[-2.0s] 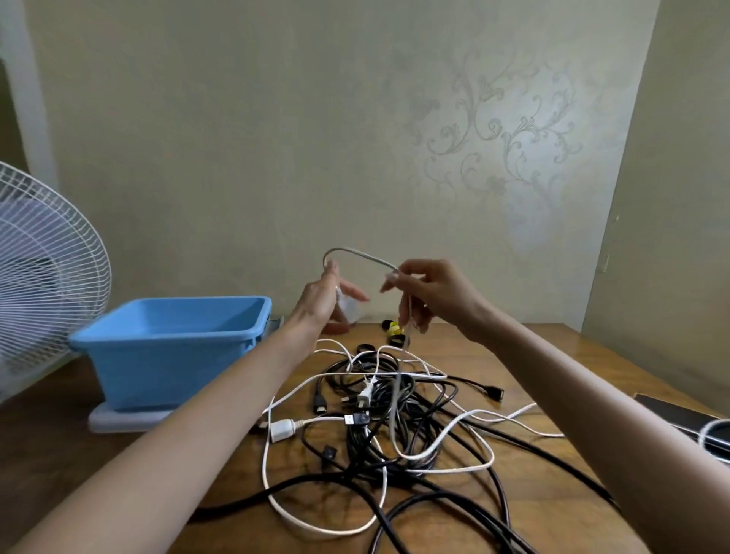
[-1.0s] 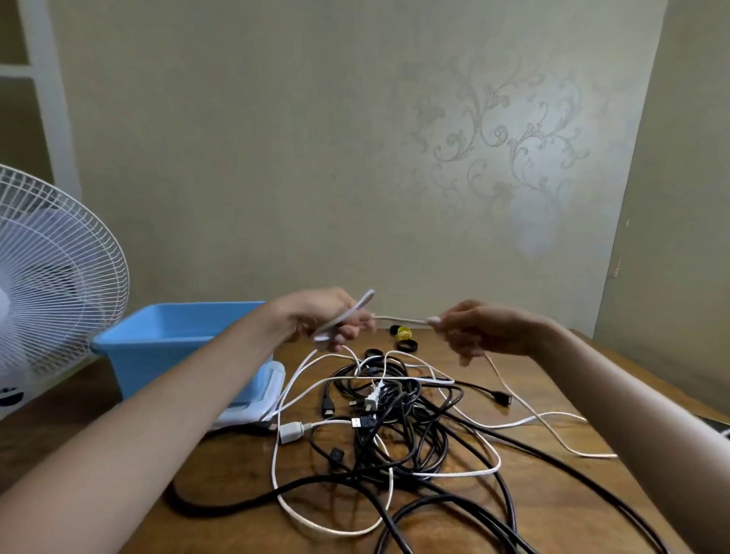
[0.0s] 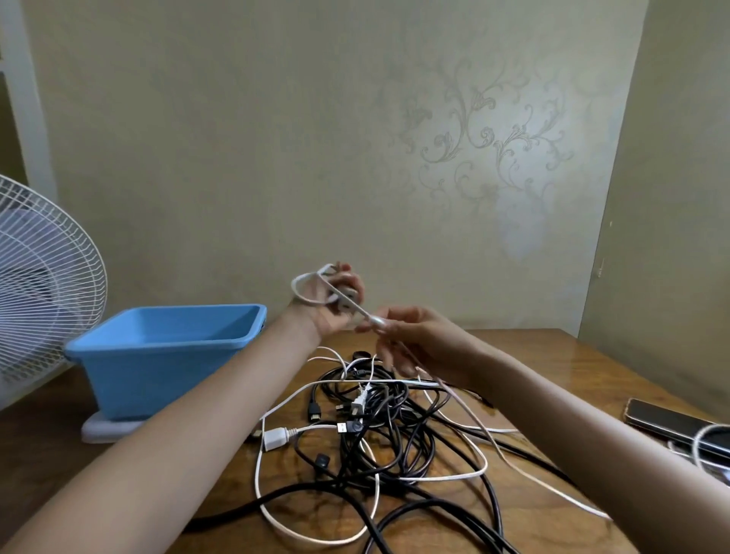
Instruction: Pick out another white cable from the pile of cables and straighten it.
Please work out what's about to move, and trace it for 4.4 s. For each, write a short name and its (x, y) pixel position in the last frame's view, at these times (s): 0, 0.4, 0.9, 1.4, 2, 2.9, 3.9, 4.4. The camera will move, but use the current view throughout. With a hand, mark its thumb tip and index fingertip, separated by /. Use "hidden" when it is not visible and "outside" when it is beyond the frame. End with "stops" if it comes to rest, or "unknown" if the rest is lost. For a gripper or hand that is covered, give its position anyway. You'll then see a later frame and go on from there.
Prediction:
long white power cable: (344, 297) (375, 282) (386, 354) (374, 384) (363, 365) (365, 371) (352, 375) (360, 329)
left hand: (356, 276)/(346, 269) (359, 276)/(366, 290) (380, 308)/(386, 315) (378, 361)/(377, 349) (348, 319)/(358, 329) (331, 309)/(326, 328) (361, 308)/(358, 325) (357, 287)/(333, 300)
right hand: (375, 332)/(361, 334) (415, 330)/(410, 350) (365, 330)/(373, 340) (370, 351)/(381, 347) (410, 306)/(402, 318) (387, 360)/(381, 361) (333, 325)/(336, 326) (315, 396)/(317, 373)

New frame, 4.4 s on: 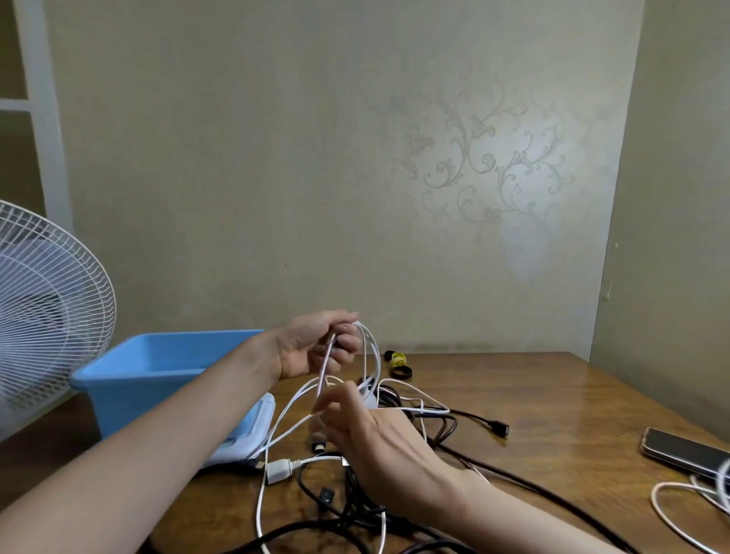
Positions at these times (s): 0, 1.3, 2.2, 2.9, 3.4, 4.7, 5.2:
long white power cable: (365, 360) (367, 319) (350, 365) (354, 336) (350, 339) (348, 348) (368, 381)
left hand: (362, 315)/(339, 329) (362, 312)/(354, 326) (349, 288)/(337, 316) (349, 293)/(335, 307) (338, 294)/(324, 302) (360, 293)/(362, 327) (365, 285)/(337, 321)
right hand: (320, 431)/(322, 406) (338, 369)/(326, 342) (427, 331)/(430, 354) (366, 370)/(371, 348) (450, 279)/(452, 280) (365, 350)/(368, 358) (370, 354)/(360, 351)

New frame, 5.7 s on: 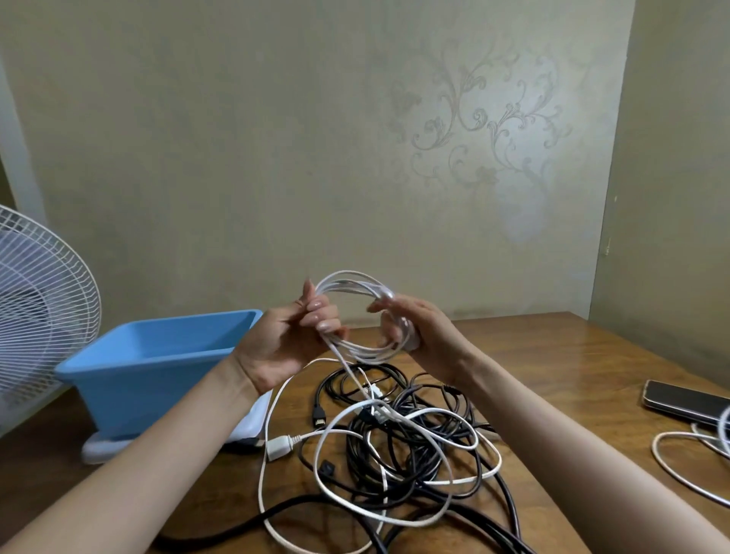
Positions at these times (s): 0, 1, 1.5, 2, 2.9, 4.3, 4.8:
long white power cable: (363, 350) (305, 279) (274, 317) (293, 301) (309, 354) (343, 350) (318, 306)
left hand: (325, 281)/(325, 309) (235, 202)/(237, 237) (227, 249)/(227, 281) (242, 218)/(237, 243) (325, 261)/(311, 298) (344, 254)/(328, 302) (290, 246)/(291, 270)
right hand: (378, 301)/(367, 315) (410, 312)/(411, 315) (463, 316)/(475, 286) (302, 432)/(305, 448) (303, 337)/(297, 331) (334, 268)/(341, 278) (351, 320)/(361, 297)

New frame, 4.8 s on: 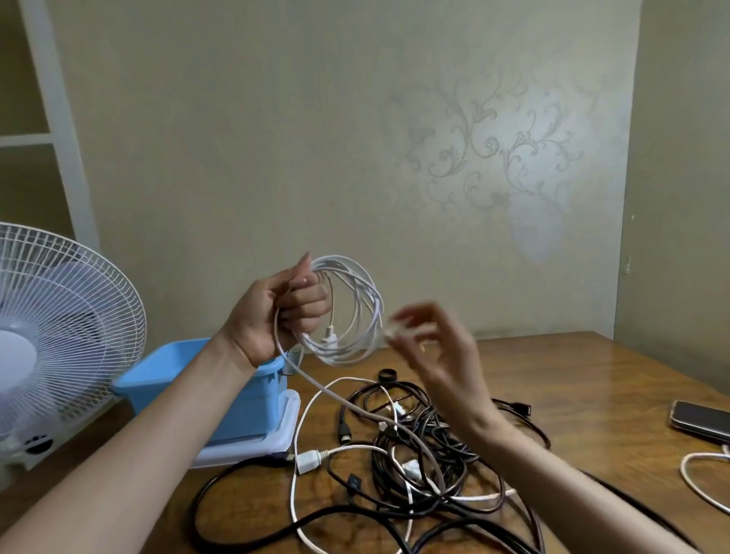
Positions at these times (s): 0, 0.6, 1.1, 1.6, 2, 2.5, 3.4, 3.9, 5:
long white power cable: (348, 326) (374, 317) (357, 323) (334, 329) (368, 367) (357, 328) (334, 392) (338, 390) (386, 392)
black cable tie strap: (416, 362) (416, 362) (416, 362) (416, 362) (416, 362) (416, 362) (421, 363) (392, 337) (372, 389)
left hand: (322, 272)/(325, 294) (353, 279)/(349, 303) (315, 276)/(318, 289) (306, 281)/(304, 299) (359, 278)/(359, 319) (328, 307)/(326, 330) (337, 358)/(334, 365) (332, 360)/(341, 379) (379, 390)/(389, 385)
right hand: (379, 338)/(386, 317) (400, 251)/(391, 273) (361, 345)/(346, 349) (433, 336)/(435, 343) (368, 304)/(364, 313) (334, 379)/(336, 343) (423, 374)/(420, 358) (381, 333)/(383, 337) (372, 381)/(356, 378)

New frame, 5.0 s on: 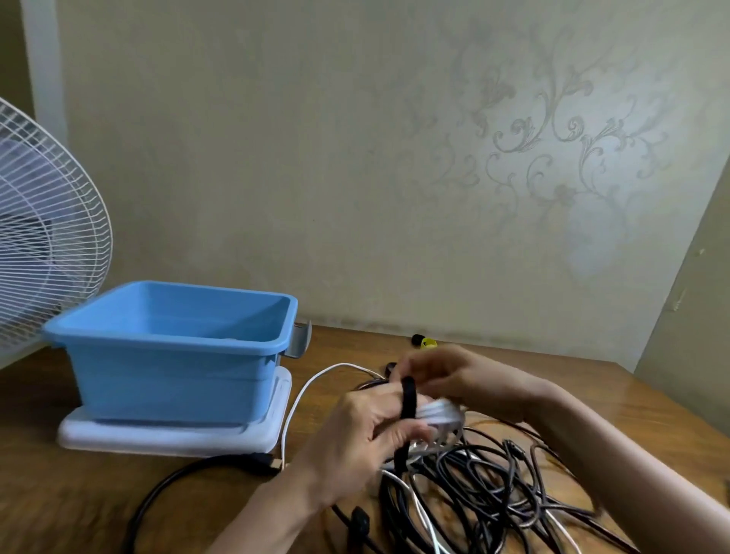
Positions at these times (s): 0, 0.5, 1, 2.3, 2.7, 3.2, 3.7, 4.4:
long white power cable: (437, 420) (429, 437) (437, 463) (431, 479) (435, 483) (414, 494) (412, 493) (440, 495)
black cable tie strap: (408, 406) (408, 401) (422, 404) (433, 387) (440, 395) (417, 418) (418, 428) (434, 459)
left hand: (435, 420)/(444, 413) (423, 414)/(416, 403) (437, 424)/(428, 413) (445, 438)/(437, 423) (455, 452)/(440, 425) (434, 427)/(414, 404) (409, 423)/(418, 419) (438, 462)/(438, 432)
right hand: (410, 396)/(392, 388) (394, 438)/(384, 426) (390, 423)/(388, 423) (423, 374)/(438, 363) (438, 374)/(453, 371) (407, 425)/(414, 418) (434, 474)/(451, 494) (445, 405)/(428, 390)

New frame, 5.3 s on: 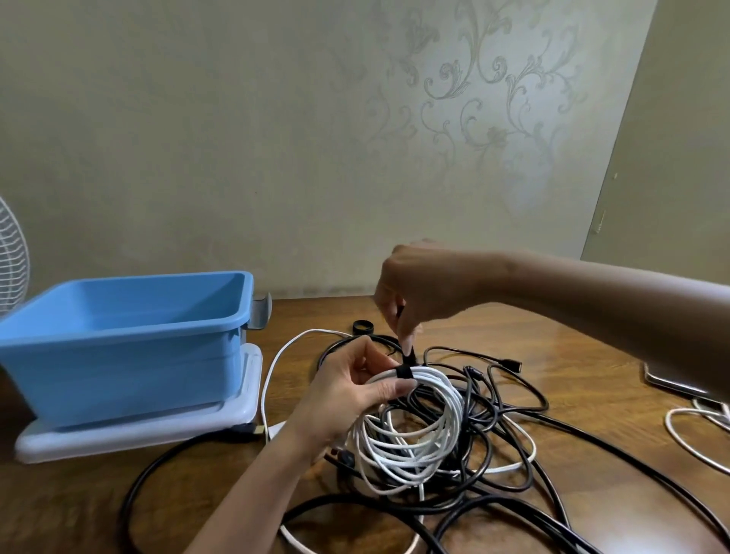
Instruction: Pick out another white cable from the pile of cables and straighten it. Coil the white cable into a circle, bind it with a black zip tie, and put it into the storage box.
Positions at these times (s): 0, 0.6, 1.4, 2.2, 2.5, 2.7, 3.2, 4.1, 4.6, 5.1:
long white power cable: (408, 428) (398, 426) (398, 429) (382, 414) (372, 390) (323, 328) (233, 264) (191, 306) stops
black cable tie strap: (406, 363) (395, 366) (381, 343) (368, 341) (353, 317) (284, 273) (216, 208) (183, 297) stops
white cable with wide connector: (292, 540) (292, 540) (292, 540) (292, 540) (292, 540) (292, 540) (292, 540) (292, 540) (337, 550) (413, 497)
left hand: (416, 390)/(396, 375) (412, 384)/(384, 373) (390, 360)/(392, 357) (374, 352)/(376, 331) (362, 327)/(361, 307) (292, 287)/(289, 265) (201, 281)/(206, 276) (311, 374)/(313, 375) (331, 335)/(323, 352) (342, 371)/(343, 391)
right hand: (389, 345)/(389, 335) (376, 360)/(387, 352) (385, 359)/(387, 361) (378, 345)/(371, 342) (361, 324)/(360, 299) (331, 329)/(332, 338) (262, 289)/(255, 293) (349, 392)/(350, 391) (367, 374)/(365, 377) (392, 328)/(395, 337)

